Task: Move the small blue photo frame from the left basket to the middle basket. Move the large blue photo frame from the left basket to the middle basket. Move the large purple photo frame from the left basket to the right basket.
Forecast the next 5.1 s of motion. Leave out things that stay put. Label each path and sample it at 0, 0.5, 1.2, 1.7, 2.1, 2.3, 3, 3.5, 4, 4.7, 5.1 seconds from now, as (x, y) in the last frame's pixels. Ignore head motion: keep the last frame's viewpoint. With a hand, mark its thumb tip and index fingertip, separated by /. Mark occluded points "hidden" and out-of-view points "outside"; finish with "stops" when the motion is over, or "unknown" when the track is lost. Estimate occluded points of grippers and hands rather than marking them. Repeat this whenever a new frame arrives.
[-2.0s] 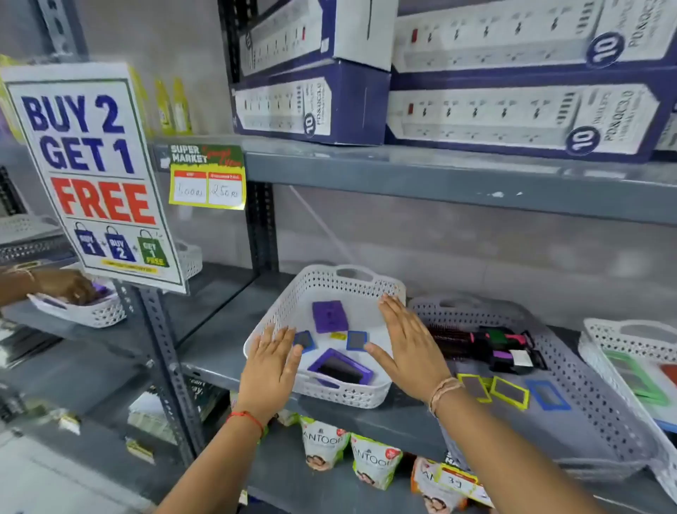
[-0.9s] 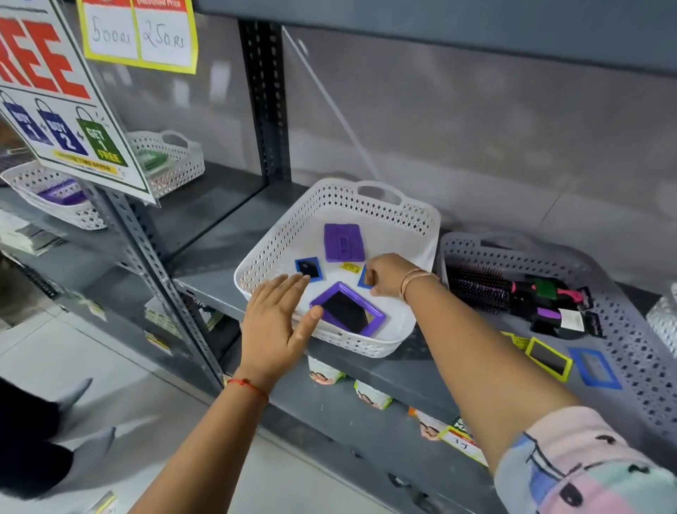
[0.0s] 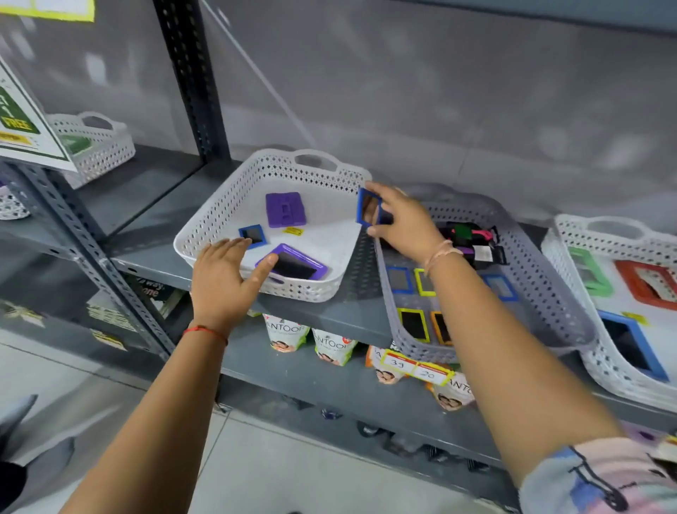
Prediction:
small blue photo frame: (369, 208) (471, 305) (484, 325) stops
blue photo frame: (252, 235) (252, 235) (252, 235) (252, 235) (252, 235) (252, 238) (286, 210) (399, 231) (518, 309) (518, 325) (524, 322)
left hand: (280, 253)/(249, 245) (281, 257)/(248, 244) (281, 255)/(249, 243) (275, 254)/(245, 242) (257, 249)/(230, 241) (252, 246)/(230, 239) (257, 251)/(229, 238) (317, 270)/(284, 256) (331, 274)/(291, 259) stops
right hand: (370, 233)/(366, 185) (491, 318)/(461, 286) (504, 316)/(478, 279) (306, 231)/(296, 196) (263, 246)/(253, 215) (262, 249)/(251, 220) (298, 232)/(290, 199) (409, 259)/(405, 218) (542, 328)/(513, 294) (545, 322)/(525, 326) (546, 313)/(521, 307)

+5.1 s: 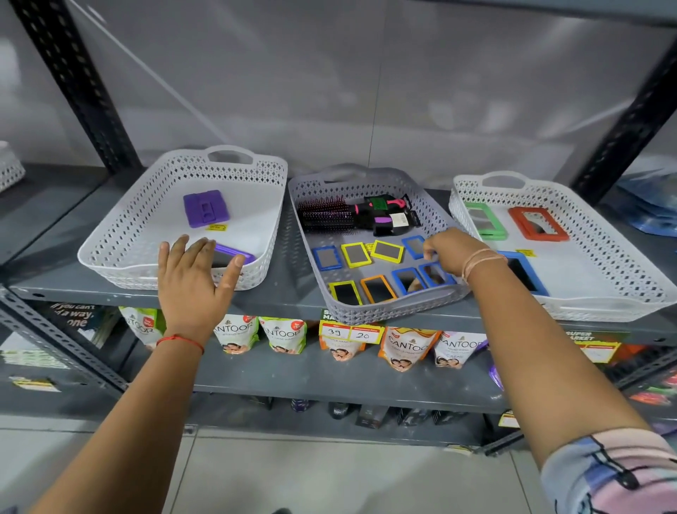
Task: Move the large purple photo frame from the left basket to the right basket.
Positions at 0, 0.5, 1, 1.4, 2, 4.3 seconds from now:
large purple photo frame: (230, 255) (230, 255) (218, 264) (220, 259) (272, 192) (559, 279)
left hand: (243, 256)/(208, 250) (199, 249)/(164, 231) (198, 249)/(168, 235) (196, 249)/(168, 235) (228, 249)/(192, 227) (426, 285)/(373, 243)
right hand: (450, 259)/(432, 259) (268, 233)/(253, 194) (260, 266)/(191, 237) (248, 274)/(216, 243) (286, 234)/(280, 159) (599, 258)/(571, 214)

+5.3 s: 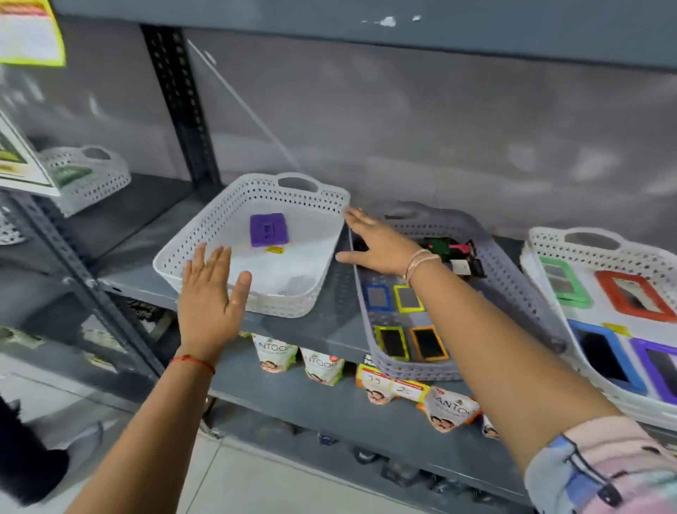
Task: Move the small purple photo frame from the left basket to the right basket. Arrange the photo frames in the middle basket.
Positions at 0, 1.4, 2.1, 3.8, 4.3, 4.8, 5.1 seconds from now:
small purple photo frame: (269, 229) (291, 228) (284, 257) hidden hidden (673, 375) outside
left hand: (250, 270)/(228, 250) (249, 270)/(236, 252) (259, 276)/(237, 246) (519, 373)/(454, 301) stops
right hand: (338, 255)/(344, 207) (292, 223)/(289, 212) (301, 279)/(287, 250) unknown

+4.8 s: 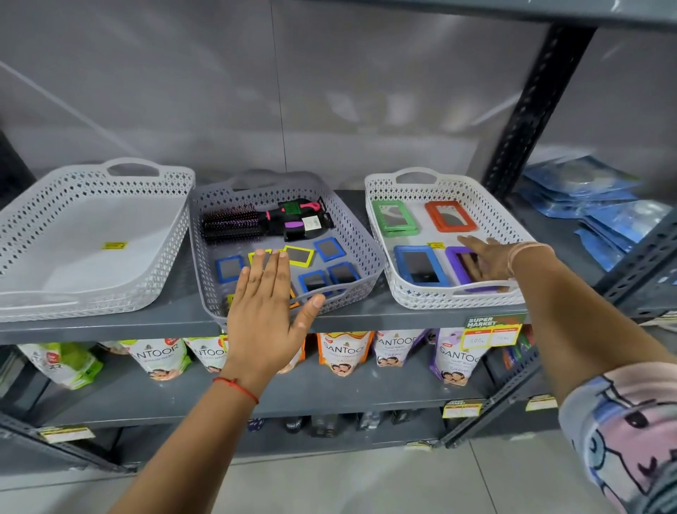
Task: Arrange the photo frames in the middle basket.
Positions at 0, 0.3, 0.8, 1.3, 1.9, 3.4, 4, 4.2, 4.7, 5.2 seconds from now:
grey perforated plastic basket: (284, 246) (284, 246) (284, 246) (284, 246) (284, 246) (284, 246) (284, 246) (278, 248) (269, 252) (256, 247)
left hand: (320, 293)/(282, 252) (320, 294)/(281, 250) (276, 286)/(240, 248) (253, 285)/(226, 245) (247, 284)/(224, 243) (249, 283)/(222, 245) (254, 281)/(225, 243) (250, 286)/(221, 248) (207, 283)/(197, 246) (185, 282)/(183, 226)
right hand: (486, 277)/(459, 236) (479, 263)/(447, 205) (319, 248)/(315, 201) (318, 249)/(293, 234) (319, 253)/(287, 247) (335, 253)/(329, 254) (312, 250)/(322, 232) (344, 260)/(349, 261) (314, 278)/(321, 268) (313, 270)/(321, 250)

